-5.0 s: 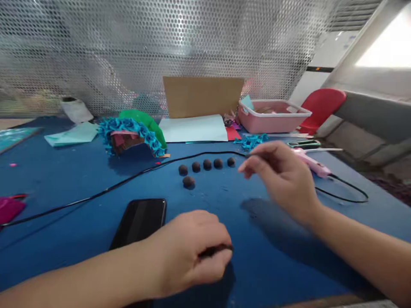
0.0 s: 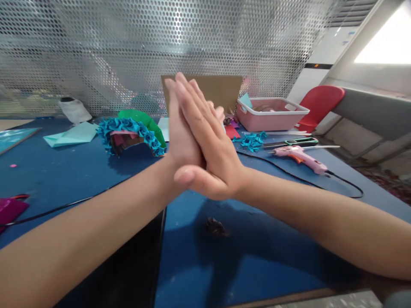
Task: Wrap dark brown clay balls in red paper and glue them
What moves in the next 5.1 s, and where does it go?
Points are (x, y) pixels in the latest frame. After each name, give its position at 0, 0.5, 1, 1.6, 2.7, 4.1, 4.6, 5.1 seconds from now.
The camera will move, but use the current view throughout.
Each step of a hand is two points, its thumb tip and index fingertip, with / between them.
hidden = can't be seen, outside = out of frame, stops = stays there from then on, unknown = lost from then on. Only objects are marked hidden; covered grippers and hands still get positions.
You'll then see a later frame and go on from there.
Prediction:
dark brown clay lump: (216, 227) (216, 227) (216, 227) (216, 227) (224, 225) (228, 200) (223, 200) (229, 197)
dark brown clay ball: hidden hidden hidden (209, 179) (198, 176) stops
left hand: (188, 79)/(224, 84) (166, 111)/(213, 121) unknown
right hand: (174, 143)/(182, 77) (188, 124)/(183, 79) (169, 182)/(164, 114) (210, 180)/(208, 173) (230, 224)/(221, 205) (224, 212)/(221, 197) (222, 207)/(214, 195) (226, 198)/(225, 195)

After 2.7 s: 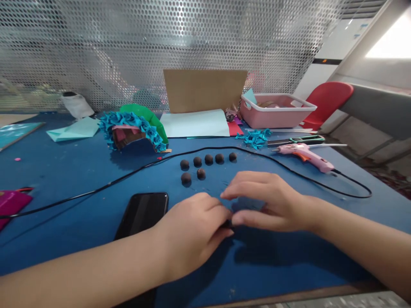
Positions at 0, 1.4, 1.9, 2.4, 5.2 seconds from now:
dark brown clay lump: (227, 223) (231, 197) (226, 197) (233, 195) (215, 225)
left hand: (233, 231)/(233, 224) (225, 195)/(221, 218) (229, 193)/(230, 207) (229, 201)/(221, 209) (201, 114)/(213, 93)
right hand: (234, 222)/(224, 202) (227, 209)/(224, 194) (225, 204)/(217, 191) (230, 195)/(229, 193) (170, 224)/(146, 123)

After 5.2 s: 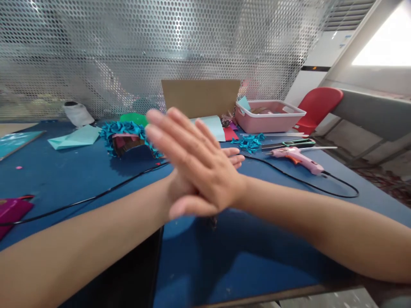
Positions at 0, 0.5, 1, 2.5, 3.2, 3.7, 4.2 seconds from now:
dark brown clay lump: (214, 222) (214, 222) (214, 222) (206, 198) (193, 184) (201, 195) (197, 191)
dark brown clay ball: hidden hidden (191, 182) (205, 174) stops
left hand: (195, 127)/(205, 109) (186, 152)/(194, 135) (181, 158)/(198, 160) (222, 207)/(220, 213) (207, 186)/(210, 195) (214, 198)/(205, 192) (210, 201)/(204, 193)
right hand: (168, 216)/(150, 140) (171, 195)/(158, 141) (192, 191)/(189, 175) (213, 213)/(206, 202) (223, 176)/(220, 168) (213, 209)/(203, 197) (221, 178)/(221, 178)

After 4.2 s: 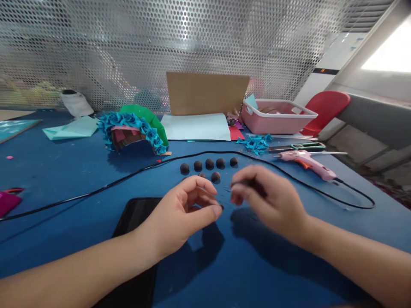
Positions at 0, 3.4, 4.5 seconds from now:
dark brown clay lump: (219, 207) hidden (219, 228)
dark brown clay ball: (247, 184) hidden (230, 173)
right hand: (236, 183)/(237, 183) (227, 264)/(182, 154) (232, 176)/(228, 163)

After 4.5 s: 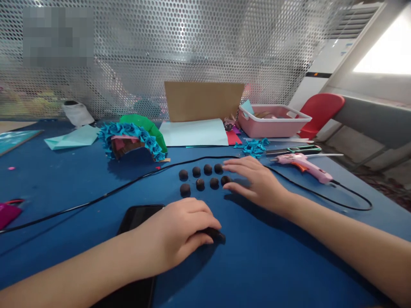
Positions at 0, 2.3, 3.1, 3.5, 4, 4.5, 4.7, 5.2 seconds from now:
dark brown clay lump: (215, 235) hidden (234, 172) (240, 179) (235, 180) stops
dark brown clay ball: (225, 181) (228, 184) (228, 184) (228, 184) (227, 180) (224, 213) (225, 213) (220, 215)
left hand: (217, 239)/(226, 231) (198, 118)/(226, 103) (183, 144)/(216, 160) (172, 156)/(191, 165) (177, 167)/(188, 178) (226, 214)/(211, 203) (227, 218)/(207, 202) (223, 222)/(205, 204)
right hand: (227, 183)/(224, 171) (161, 173)/(143, 79) (235, 181)/(227, 168) (242, 178)/(237, 170) (226, 186)/(227, 179) (220, 221)/(217, 209) (222, 219)/(221, 212) (222, 217)/(214, 207)

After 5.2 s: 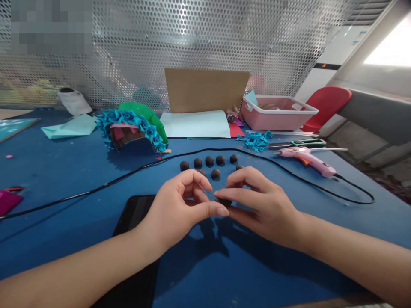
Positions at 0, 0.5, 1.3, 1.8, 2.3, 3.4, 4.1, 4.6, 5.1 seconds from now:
dark brown clay ball: (224, 203) (226, 200) (205, 207) (211, 204) (216, 201) (221, 208) (212, 207) (206, 206) hidden
left hand: (227, 210)/(208, 192) (230, 203)/(228, 190) (228, 209)/(223, 216) (226, 205)/(227, 207) (227, 209)/(226, 195) (233, 210)/(224, 194) (230, 204)/(224, 209) (220, 188)/(222, 202) (212, 183)/(201, 206)
right hand: (226, 205)/(218, 195) (229, 207)/(223, 196) (249, 168)/(242, 165) (253, 154)/(247, 155) (246, 163)/(245, 161) (229, 212)/(221, 206) (260, 147)/(251, 154) (221, 163)/(219, 165) (210, 177)/(207, 173)

